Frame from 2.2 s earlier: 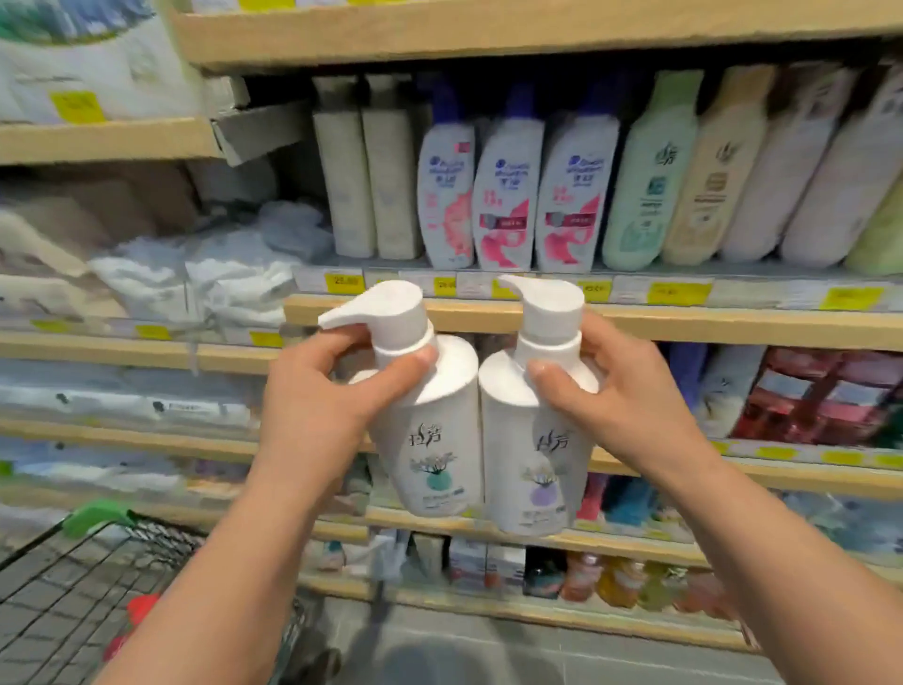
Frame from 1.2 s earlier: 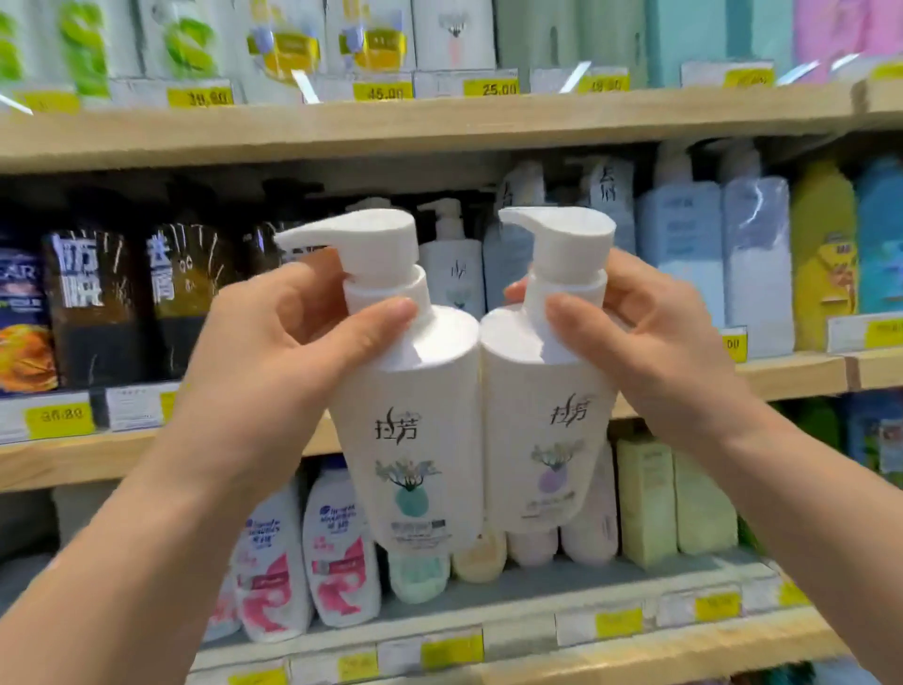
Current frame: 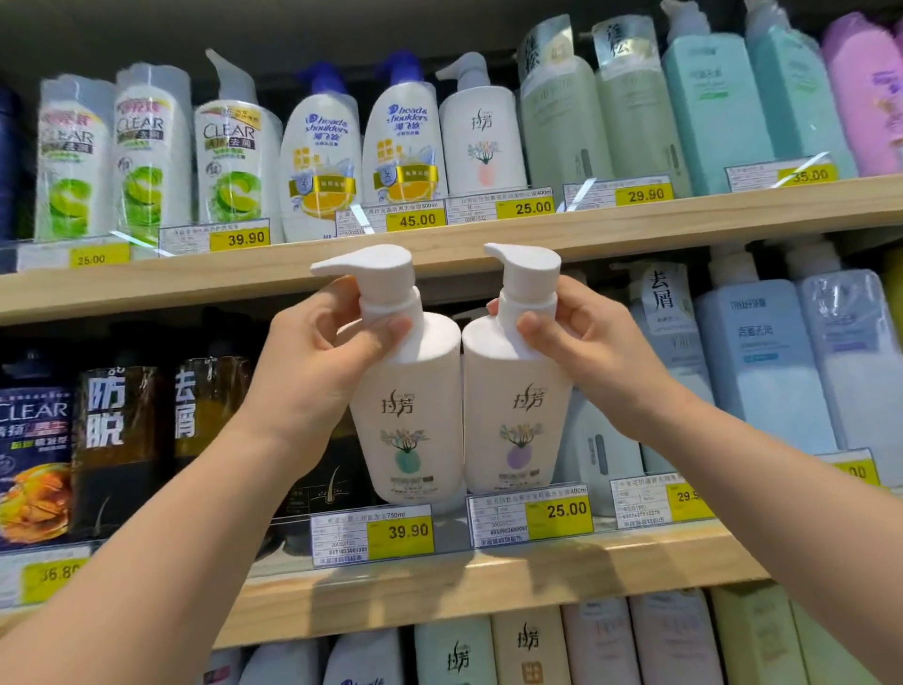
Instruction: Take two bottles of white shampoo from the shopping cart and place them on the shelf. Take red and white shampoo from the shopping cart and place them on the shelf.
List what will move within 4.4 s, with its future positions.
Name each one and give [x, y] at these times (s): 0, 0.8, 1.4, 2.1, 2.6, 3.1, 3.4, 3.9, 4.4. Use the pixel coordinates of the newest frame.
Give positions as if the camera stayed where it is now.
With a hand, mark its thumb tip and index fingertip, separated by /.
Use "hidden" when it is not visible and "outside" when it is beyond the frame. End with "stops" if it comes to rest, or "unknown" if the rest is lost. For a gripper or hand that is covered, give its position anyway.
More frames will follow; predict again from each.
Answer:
white pump shampoo bottle with teal vase picture: [405, 395] [419, 422] [419, 425] [424, 429] [424, 432] [435, 445] hidden hidden hidden
white pump shampoo bottle with purple vase picture: [516, 391] [506, 411] [508, 410] [506, 418] [504, 419] [518, 427] hidden hidden hidden
left hand: [411, 322]/[413, 279] [426, 318]/[374, 308] [394, 340]/[427, 306] [432, 432]/[439, 331] [431, 428]/[439, 332] [503, 634]/[482, 590] outside unknown
right hand: [499, 313]/[494, 296] [490, 337]/[517, 310] [485, 304]/[461, 300] [462, 412]/[463, 326] [471, 411]/[468, 324] [528, 682]/[498, 621] outside unknown

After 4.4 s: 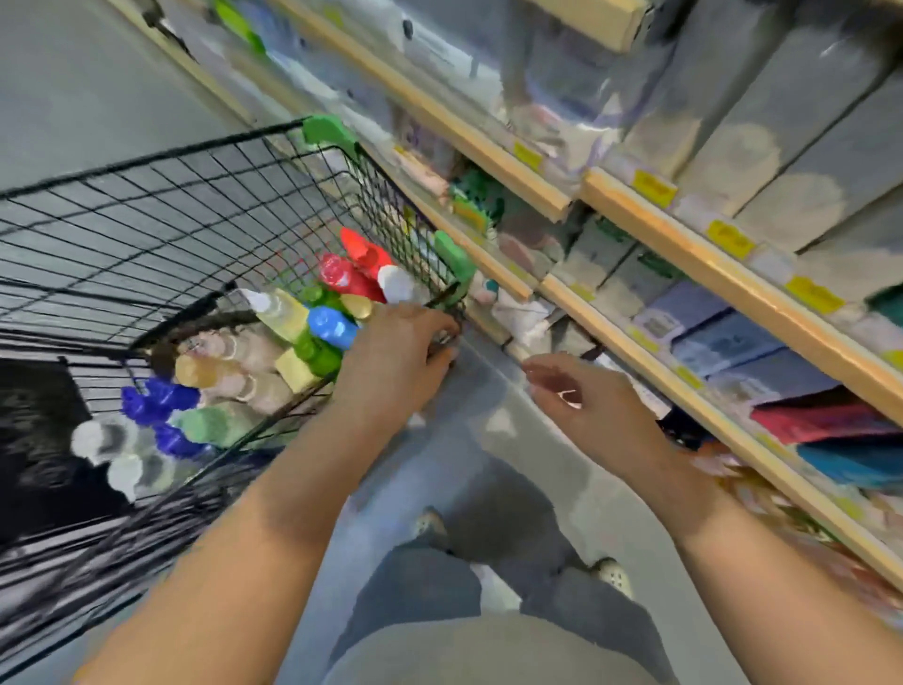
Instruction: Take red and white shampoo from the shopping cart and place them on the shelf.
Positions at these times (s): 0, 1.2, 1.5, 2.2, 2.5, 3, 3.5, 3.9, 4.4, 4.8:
red Slek shampoo bottle: [370, 257] [375, 270] [375, 275] [358, 159] outside hidden hidden hidden hidden hidden
white Pantene pump bottle: [402, 288] [396, 299] [401, 297] [416, 213] [533, 145] outside hidden hidden hidden hidden
left hand: [450, 341]/[452, 318] [360, 253]/[383, 242] [365, 261]/[385, 239] [374, 152]/[380, 111] outside unknown
right hand: [524, 384]/[512, 362] [383, 301]/[393, 271] [407, 297]/[403, 270] [424, 173]/[422, 125] [579, 49]/outside unknown

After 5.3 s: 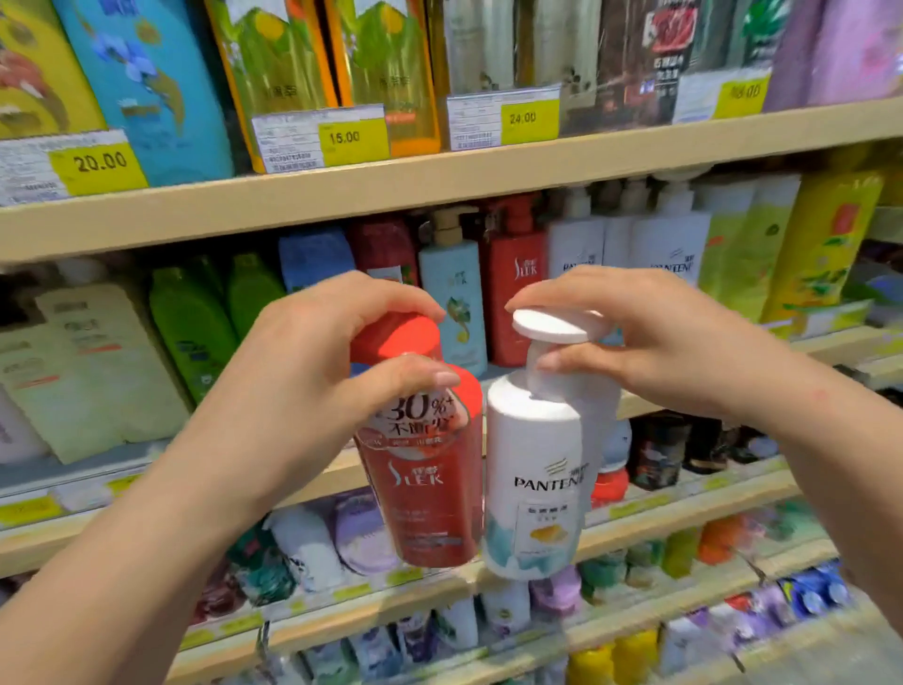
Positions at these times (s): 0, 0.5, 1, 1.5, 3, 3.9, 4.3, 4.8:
red Slek shampoo bottle: [420, 452] [657, 208] [642, 248] [593, 263] [539, 298] [541, 296] [540, 293] [551, 277]
white Pantene pump bottle: [545, 459] [774, 194] [693, 246] [661, 244] [610, 281] [614, 278] [616, 272] [618, 272]
left hand: [470, 389]/[468, 328] [694, 167]/[653, 131] [671, 227]/[620, 211] [610, 239]/[574, 202] [541, 316]/[530, 285] [545, 315]/[529, 285] [542, 316]/[518, 288] [509, 385]/[500, 364]
right hand: [522, 365]/[490, 314] [744, 168]/[703, 125] [679, 245]/[649, 206] [630, 234]/[655, 189] [595, 265]/[597, 212] [597, 283]/[585, 229] [614, 295]/[600, 237] [566, 389]/[544, 384]

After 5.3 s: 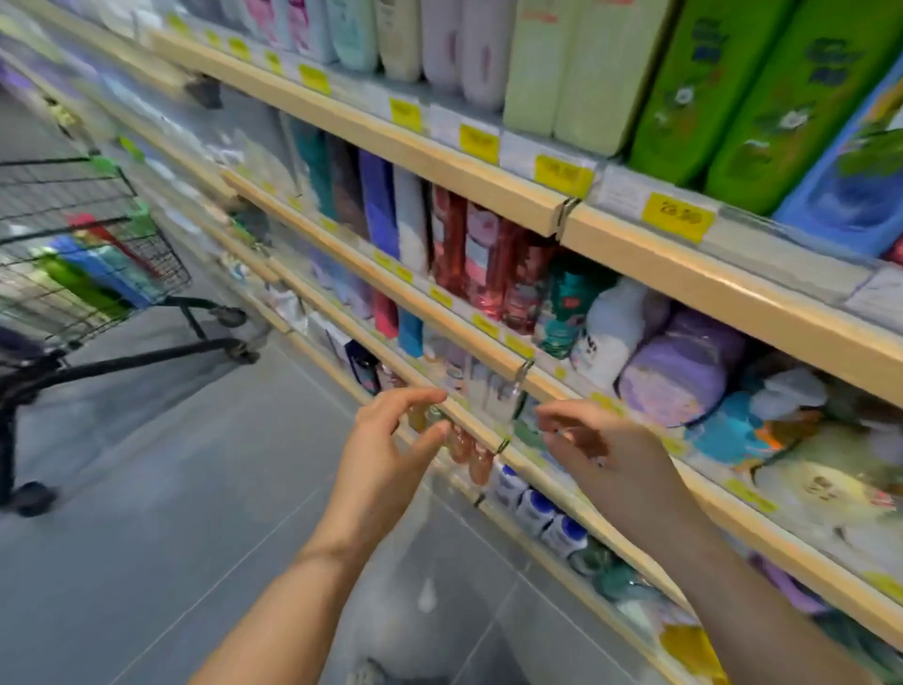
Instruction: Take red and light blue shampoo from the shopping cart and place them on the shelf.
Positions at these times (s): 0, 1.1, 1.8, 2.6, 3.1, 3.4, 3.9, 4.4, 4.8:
pinkish-red shampoo bottle with fruit label: [99, 234] [99, 234] [99, 234] [101, 239] [121, 259] [116, 250] [56, 156] [88, 148] [148, 202]
light blue shampoo bottle with gold pump: [124, 271] [124, 271] [124, 271] [114, 277] [129, 287] [140, 280] [106, 190] [148, 205] [219, 288]
left hand: [453, 415]/[461, 398] [22, 266]/[19, 253] outside [57, 217]/[87, 208] [86, 238]/[113, 229] [87, 228]/[108, 220] [22, 137]/[34, 115] [31, 134]/[52, 99] [76, 176]/[105, 131]
right hand: [537, 433]/[519, 414] [118, 252]/[114, 252] [46, 202]/[51, 203] [63, 233]/[80, 227] [89, 241]/[106, 235] [107, 233]/[114, 229] [43, 138]/[47, 121] [52, 140]/[61, 110] [107, 204]/[128, 162]

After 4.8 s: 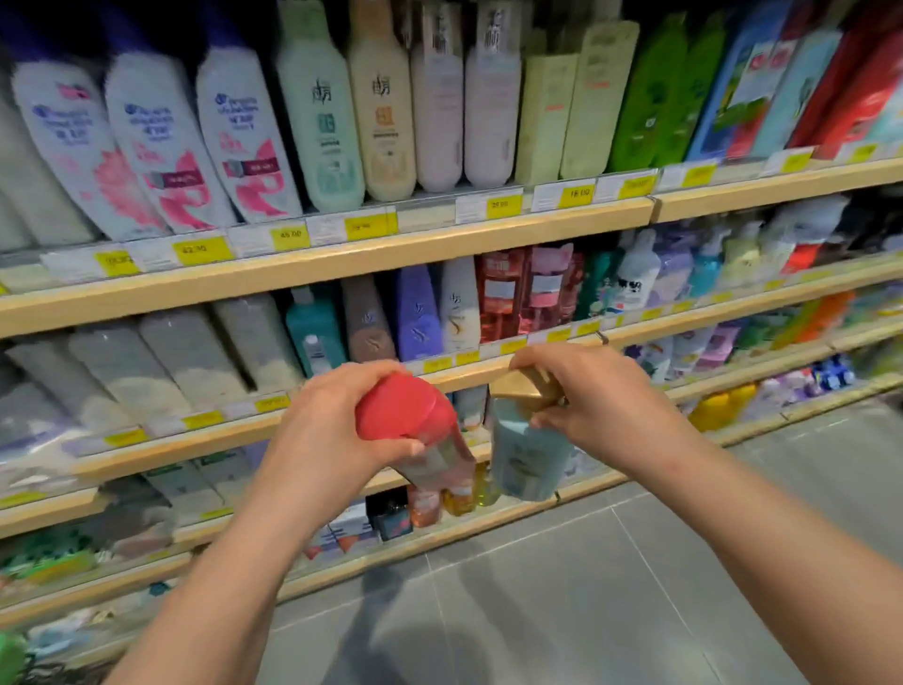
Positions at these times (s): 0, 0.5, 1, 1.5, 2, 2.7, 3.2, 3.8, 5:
pinkish-red shampoo bottle with fruit label: [419, 431] [550, 293] [648, 200] [819, 152] outside outside [863, 63] [786, 89] [781, 88]
light blue shampoo bottle with gold pump: [529, 441] [607, 346] [686, 262] [796, 220] [884, 130] [883, 82] [831, 98] [794, 111] [800, 104]
left hand: [426, 443]/[416, 364] [584, 283]/[587, 231] [693, 179]/[682, 139] [871, 136]/[851, 82] outside outside [884, 39]/outside [811, 82]/[803, 57] [800, 102]/[770, 75]
right hand: [524, 414]/[497, 360] [633, 290]/[617, 243] [719, 201]/[705, 166] [864, 155]/[840, 123] outside outside outside [842, 79]/[856, 16] [856, 98]/[864, 55]

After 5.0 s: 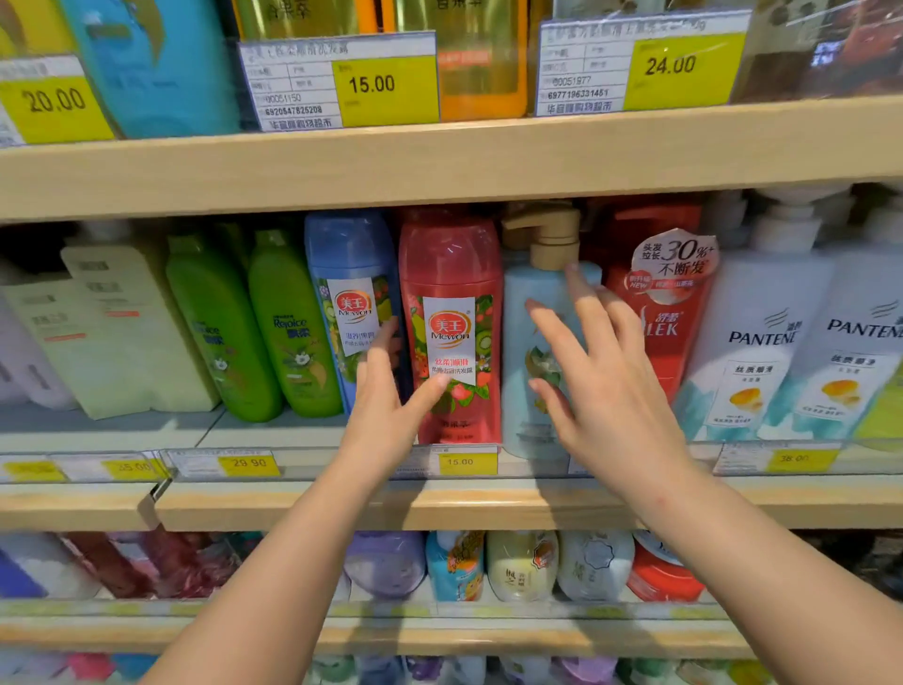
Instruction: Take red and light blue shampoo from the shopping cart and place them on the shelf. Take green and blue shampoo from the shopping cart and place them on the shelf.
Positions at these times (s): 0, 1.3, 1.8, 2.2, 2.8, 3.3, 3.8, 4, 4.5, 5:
left hand: [442, 369]/[404, 316] outside outside outside outside outside outside outside outside outside
right hand: [541, 381]/[537, 309] outside outside outside outside outside outside outside outside outside

